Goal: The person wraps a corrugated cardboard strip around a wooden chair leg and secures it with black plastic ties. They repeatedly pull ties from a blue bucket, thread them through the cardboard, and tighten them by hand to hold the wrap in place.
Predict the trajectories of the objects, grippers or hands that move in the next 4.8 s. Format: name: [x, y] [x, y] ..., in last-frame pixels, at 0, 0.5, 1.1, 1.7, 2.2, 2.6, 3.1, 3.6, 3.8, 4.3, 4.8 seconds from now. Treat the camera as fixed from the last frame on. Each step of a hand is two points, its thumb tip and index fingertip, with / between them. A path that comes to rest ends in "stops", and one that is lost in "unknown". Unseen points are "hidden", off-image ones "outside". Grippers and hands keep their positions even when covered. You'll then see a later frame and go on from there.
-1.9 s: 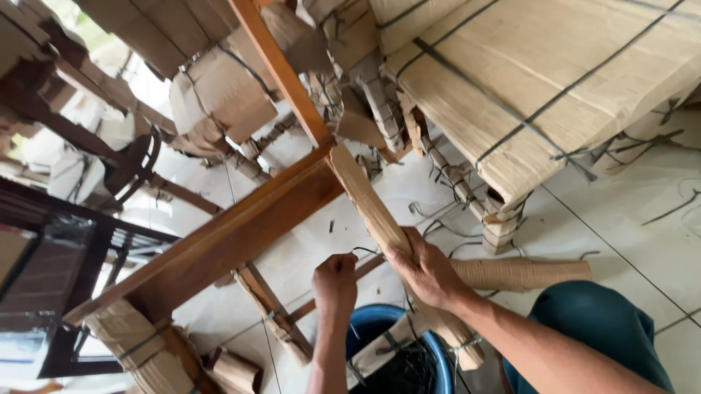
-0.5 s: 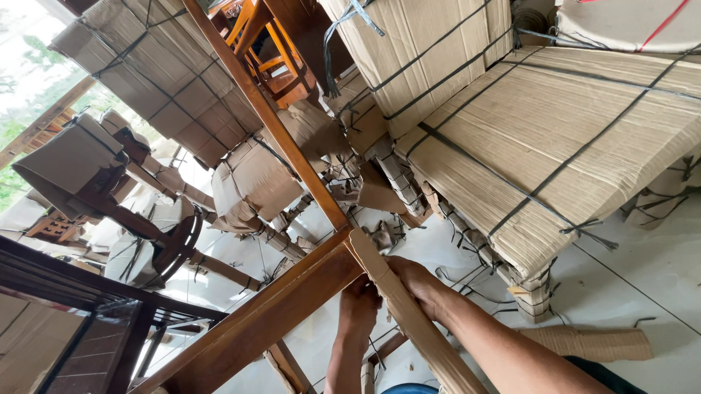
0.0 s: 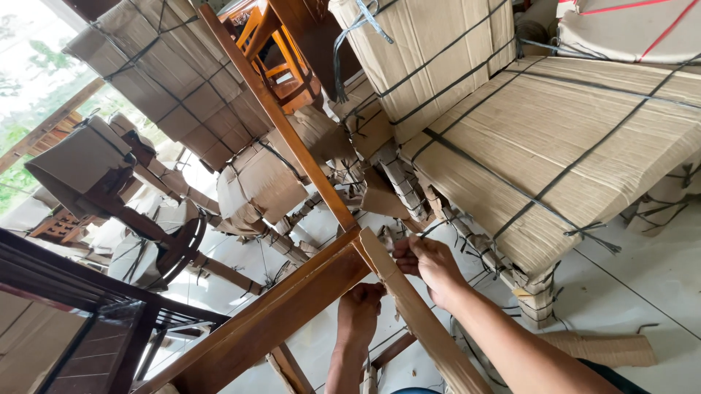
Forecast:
black plastic tie: [422, 233] [371, 276] [349, 314] [373, 269] [371, 269] [368, 273] [374, 273] stops
left hand: [381, 289]/[386, 296] [351, 302]/[359, 312] [370, 284]/[374, 282] [368, 265]/[380, 266] [360, 271]/[370, 274] [358, 268]/[373, 275] [370, 278]/[367, 268] [364, 277]/[365, 271] [363, 281]/[370, 267] [371, 275]/[373, 271] [369, 280]/[373, 277]
right hand: [409, 239]/[396, 250] [353, 313]/[341, 294] [349, 309]/[335, 287] [395, 275]/[389, 263] [385, 280]/[377, 239] [382, 266]/[383, 270] [380, 277]/[387, 283] [384, 259]/[369, 257] [379, 272]/[365, 271] [382, 271]/[363, 264] [380, 274]/[379, 279]

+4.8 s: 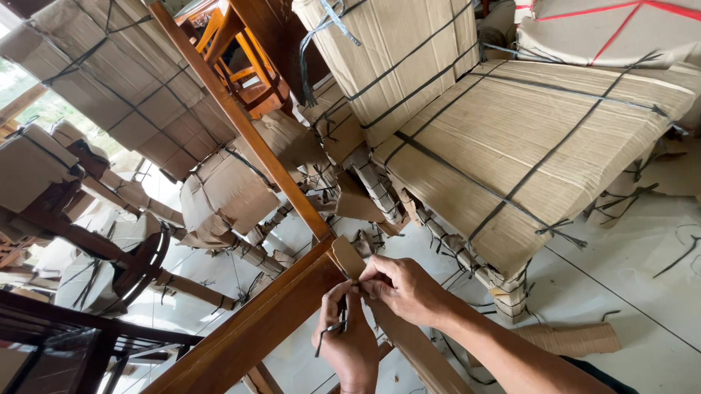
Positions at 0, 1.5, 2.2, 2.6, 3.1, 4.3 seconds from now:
black plastic tie: [356, 285] [358, 286] [361, 284] [369, 279] [374, 274] [357, 287]
left hand: [351, 291]/[354, 287] [344, 311]/[355, 316] [320, 286]/[340, 303] [329, 271]/[345, 288] [365, 275]/[376, 265] [355, 276]/[358, 277]
right hand: [361, 284]/[361, 289] [365, 246]/[369, 271] [375, 238]/[376, 252] [387, 252]/[376, 247] [394, 246]/[379, 251] [372, 296]/[359, 288]

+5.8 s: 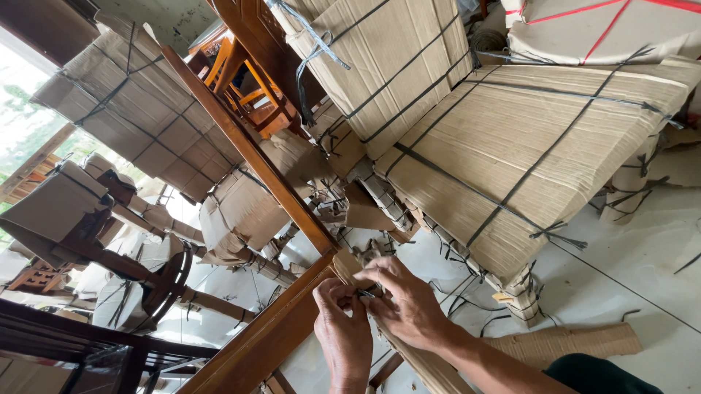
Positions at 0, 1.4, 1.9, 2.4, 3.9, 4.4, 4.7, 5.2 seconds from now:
black plastic tie: hidden hidden hidden hidden hidden outside outside [398, 374]
left hand: [353, 298]/[341, 285] [340, 293]/[355, 303] [347, 321]/[352, 325] outside outside outside outside [363, 376]/[366, 391]
right hand: [373, 298]/[361, 276] [374, 250]/[381, 256] [382, 248]/[373, 252] [399, 354]/[405, 326] [401, 371]/[398, 341] outside outside [463, 318]/[460, 320]

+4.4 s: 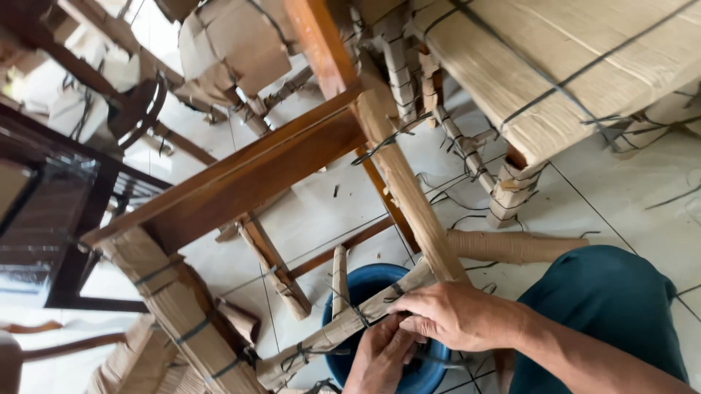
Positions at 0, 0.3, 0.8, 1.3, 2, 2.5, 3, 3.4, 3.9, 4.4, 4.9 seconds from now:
black plastic tie: [422, 352] [416, 296] [384, 237] [401, 206] [430, 206] [445, 192] [426, 203] [422, 203] [414, 219] [416, 220] [419, 215]
left hand: [413, 321]/[423, 335] [410, 291]/[409, 295] [352, 232]/[351, 245] [393, 224]/[379, 223] [423, 217]/[427, 205] [436, 207]/[439, 207] [419, 202]/[417, 205] [411, 200]/[405, 183] [407, 228]/[412, 205] [416, 232]/[401, 233] [427, 230]/[424, 225]
right hand: [406, 326]/[389, 309] [422, 317]/[431, 314] [473, 193]/[466, 196] [430, 203]/[423, 217] [438, 210]/[444, 218] [464, 188]/[441, 177] [442, 213]/[431, 203] [418, 216]/[427, 204] [427, 227]/[417, 223] [429, 213]/[430, 222] [436, 206]/[440, 223]

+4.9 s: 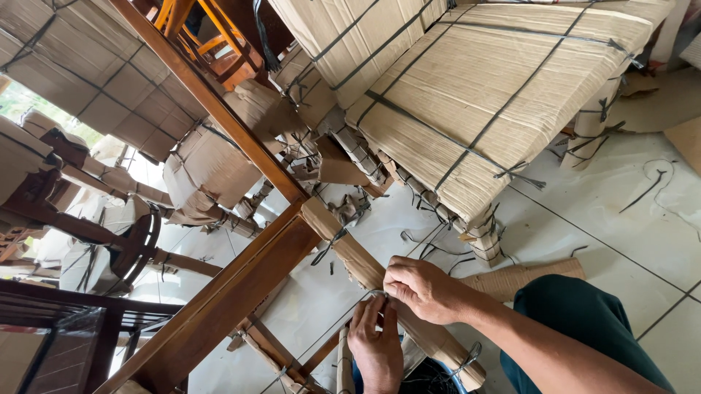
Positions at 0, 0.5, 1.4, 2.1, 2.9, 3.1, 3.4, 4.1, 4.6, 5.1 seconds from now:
black plastic tie: [379, 292] [378, 294] [380, 287] [385, 282] [385, 277] [384, 286] [383, 281] [380, 284] [366, 282] [359, 278]
left hand: [392, 303]/[390, 298] [386, 314]/[382, 296] [369, 300]/[376, 308] [359, 304]/[374, 315] [375, 289]/[378, 285] [387, 300]/[383, 285] [382, 299]/[387, 294] [374, 286]/[370, 286] [365, 288]/[354, 283] [372, 298]/[348, 283]
right hand: [387, 284]/[397, 297] [382, 288]/[392, 297] [394, 278]/[404, 297] [404, 262]/[409, 269] [396, 263]/[400, 278] [389, 292]/[399, 302] [393, 263]/[387, 271] [390, 283]/[391, 286] [380, 289]/[373, 283] [391, 290]/[371, 280]

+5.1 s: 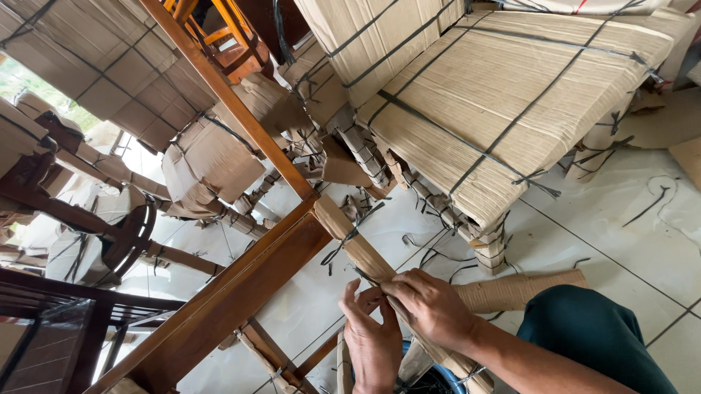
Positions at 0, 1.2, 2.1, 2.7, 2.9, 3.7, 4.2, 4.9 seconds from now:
black plastic tie: [370, 280] [385, 289] [391, 285] [397, 286] [395, 282] [400, 288] [394, 280] [384, 287]
left hand: [383, 301]/[359, 285] [384, 297]/[380, 288] [382, 297]/[390, 302] [378, 297]/[384, 303] [379, 297]/[385, 303] [397, 299]/[394, 281] [387, 290]/[394, 285] [383, 287]/[373, 288]
right hand: [402, 294]/[383, 282] [393, 290]/[391, 289] [408, 255]/[406, 268] [416, 265]/[407, 276] [403, 256]/[401, 273] [390, 295]/[392, 296] [396, 285]/[389, 282] [404, 284]/[399, 283]

